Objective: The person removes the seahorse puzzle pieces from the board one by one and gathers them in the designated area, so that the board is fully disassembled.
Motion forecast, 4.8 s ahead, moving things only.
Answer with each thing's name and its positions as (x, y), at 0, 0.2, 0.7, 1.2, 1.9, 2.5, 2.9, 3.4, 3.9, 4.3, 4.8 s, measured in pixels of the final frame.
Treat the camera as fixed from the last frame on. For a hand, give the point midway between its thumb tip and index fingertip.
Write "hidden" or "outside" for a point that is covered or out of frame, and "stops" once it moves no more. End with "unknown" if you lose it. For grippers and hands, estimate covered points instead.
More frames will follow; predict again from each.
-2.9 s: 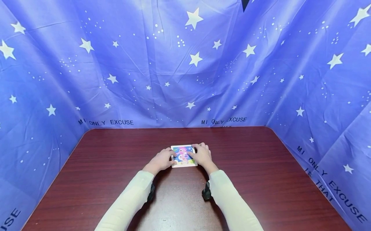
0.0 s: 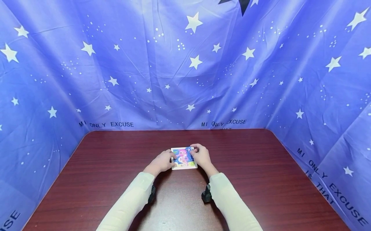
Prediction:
blue corner puzzle piece: (189, 150) (189, 149) (190, 148) (192, 148) (196, 148) (200, 148) (203, 148) (208, 148) (215, 147) (219, 147) (225, 147)
right hand: (193, 150) (194, 149) (195, 149) (197, 148) (201, 147) (205, 147) (208, 147) (214, 147) (220, 146) (225, 145) (231, 146)

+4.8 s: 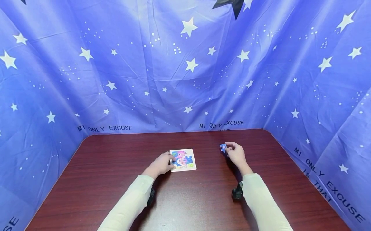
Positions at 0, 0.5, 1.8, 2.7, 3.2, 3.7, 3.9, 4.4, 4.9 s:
blue corner puzzle piece: (223, 148) (228, 147) (235, 149) stops
right hand: (229, 146) (234, 146) (241, 148) (241, 149) stops

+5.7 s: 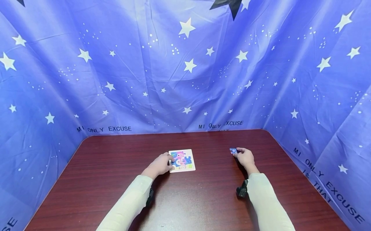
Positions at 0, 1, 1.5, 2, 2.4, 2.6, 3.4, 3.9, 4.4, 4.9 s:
right hand: (240, 152) (238, 151) (233, 149) (224, 148) (217, 149) (212, 150) (199, 152) (194, 153) (190, 154) (188, 154)

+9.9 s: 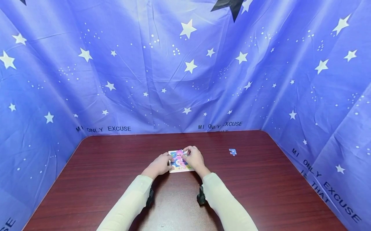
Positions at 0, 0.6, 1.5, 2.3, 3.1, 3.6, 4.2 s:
pink seahorse head puzzle piece: (180, 153) (180, 153) (180, 152) (182, 151) (184, 150) (186, 150) (188, 150)
right hand: (185, 155) (185, 154) (186, 154) (187, 153) (190, 152) (192, 152) (194, 152)

